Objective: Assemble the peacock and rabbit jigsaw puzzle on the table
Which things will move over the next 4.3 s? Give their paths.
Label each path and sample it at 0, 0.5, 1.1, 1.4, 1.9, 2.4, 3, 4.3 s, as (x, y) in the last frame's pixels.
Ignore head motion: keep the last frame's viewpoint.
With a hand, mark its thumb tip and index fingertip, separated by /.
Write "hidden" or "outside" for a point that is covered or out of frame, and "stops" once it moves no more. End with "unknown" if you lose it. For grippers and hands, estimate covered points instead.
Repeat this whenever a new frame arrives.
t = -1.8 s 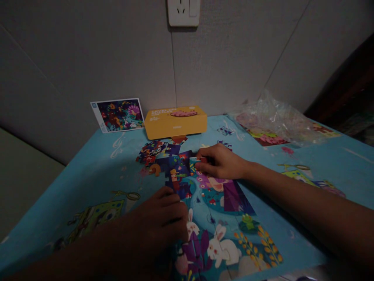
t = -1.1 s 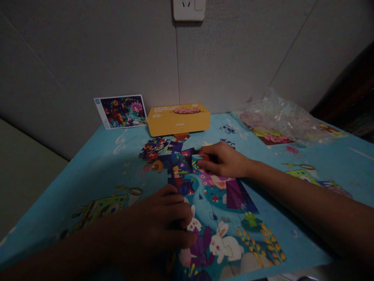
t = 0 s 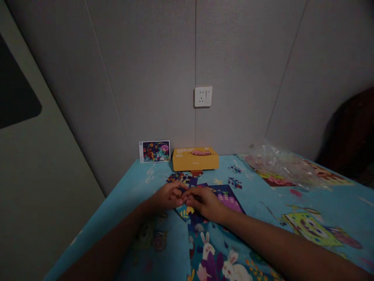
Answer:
teal puzzle piece with yellow flower: (185, 211) (184, 279) outside outside outside outside outside (180, 274)
left hand: (188, 201)/(188, 192) (183, 194)/(186, 197) (184, 196)/(188, 197) (184, 196)/(188, 198) (186, 199)/(189, 201) (185, 200)/(189, 201) (186, 199)/(189, 201) (175, 177)/(173, 178)
right hand: (183, 203)/(183, 201) (175, 269)/(172, 268) outside/(177, 277) outside/(176, 278) (180, 274)/outside (187, 263)/outside (186, 268)/outside (223, 176)/(220, 174)

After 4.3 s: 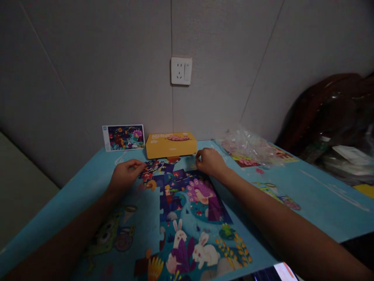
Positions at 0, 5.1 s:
left hand: (147, 166)/(145, 168) (136, 164)/(130, 179)
right hand: (199, 161)/(197, 159) (196, 185)/(203, 195)

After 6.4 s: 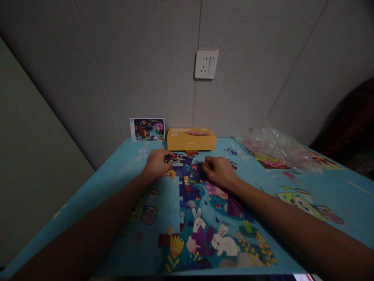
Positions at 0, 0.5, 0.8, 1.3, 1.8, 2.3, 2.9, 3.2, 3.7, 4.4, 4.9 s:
dark floral puzzle piece: (169, 158) (193, 165) (198, 167) (202, 167) hidden hidden hidden hidden hidden hidden hidden
puzzle piece with yellow-orange patch: hidden hidden hidden hidden hidden (162, 154) (172, 149) (187, 156) (201, 164) (201, 162) hidden
dark blue puzzle piece: hidden hidden hidden hidden hidden hidden hidden hidden hidden (164, 157) (161, 147)
left hand: (171, 160)/(175, 157) (187, 165)/(188, 176) (191, 168)/(191, 171) (171, 157)/(172, 146) (169, 159)/(166, 155) (167, 158)/(165, 152) (174, 156)/(171, 147) (182, 166)/(183, 152) (165, 156)/(165, 156) (171, 162)/(169, 155) (168, 151)/(162, 146)
right hand: (205, 166)/(210, 170) (195, 160)/(196, 168) (200, 160)/(200, 166) (206, 162)/(207, 161) (200, 168)/(196, 164) (197, 164)/(195, 160) (196, 172)/(191, 153) (196, 174)/(189, 155) (204, 160)/(202, 163) (202, 162)/(202, 163) (201, 168)/(193, 152)

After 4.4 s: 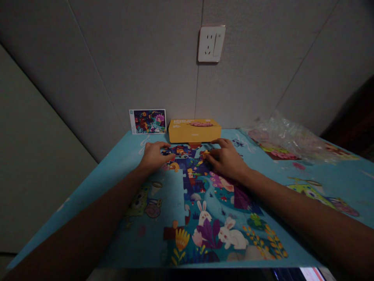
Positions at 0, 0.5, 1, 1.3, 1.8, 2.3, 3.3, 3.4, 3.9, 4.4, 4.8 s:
dark blue puzzle piece: (166, 151) (163, 140) (188, 151) (188, 151) (205, 151) (205, 155) hidden hidden hidden hidden hidden
puzzle piece with magenta patch: hidden hidden hidden hidden hidden hidden hidden (169, 151) (167, 144) (187, 146) (206, 154)
left hand: (174, 155)/(171, 149) (170, 144)/(164, 138) (185, 161)/(183, 147) (186, 161)/(183, 147) (179, 154)/(178, 145) (165, 148)/(168, 146) (175, 156)/(175, 150) (175, 155)/(174, 149) (169, 150)/(168, 141) (179, 151)/(180, 141) (164, 150)/(164, 147)
right hand: (206, 154)/(206, 156) (206, 161)/(197, 145) (208, 167)/(191, 152) (209, 166)/(192, 152) (210, 149)/(206, 152) (210, 152)/(209, 157) (201, 158)/(200, 155) (199, 162)/(197, 157) (204, 160)/(198, 149) (201, 162)/(192, 145) (209, 150)/(207, 155)

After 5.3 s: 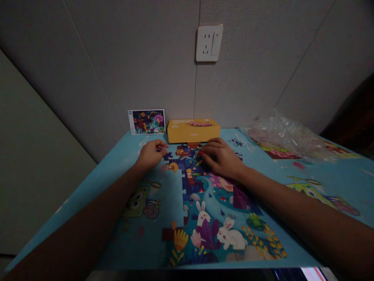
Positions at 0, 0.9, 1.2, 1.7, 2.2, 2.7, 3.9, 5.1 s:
blue and red puzzle piece: (162, 148) (187, 150) (188, 155) (202, 150) hidden hidden hidden hidden
purple puzzle piece: (169, 156) (169, 156) (169, 156) (169, 156) (165, 152) (186, 160) (179, 173) (177, 175)
left hand: (165, 151)/(166, 148) (183, 152)/(182, 148) (185, 152)/(186, 148) (164, 156)/(165, 150) (167, 154)/(162, 149) (188, 159)/(184, 159) (174, 172)/(174, 167) (174, 184)/(179, 171)
right hand: (203, 155)/(198, 154) (201, 172)/(186, 157) (198, 172)/(184, 163) (202, 155)/(202, 158) (202, 156)/(201, 155) (193, 173)/(188, 156) (189, 192)/(181, 181) (189, 192)/(181, 183)

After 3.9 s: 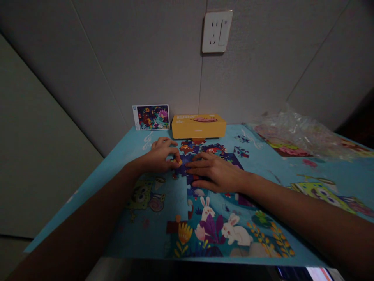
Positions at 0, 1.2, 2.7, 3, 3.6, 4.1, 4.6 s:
left hand: (178, 167)/(178, 162) (178, 179)/(183, 166) (179, 180)/(183, 169) (180, 178)/(183, 169) (179, 176)/(182, 168) (175, 178)/(182, 168) (182, 155)/(182, 142)
right hand: (193, 187)/(186, 176) (193, 188)/(186, 178) (196, 188)/(190, 182) (196, 191)/(185, 181) (193, 187)/(184, 179) (194, 182)/(185, 178) (207, 154)/(208, 145)

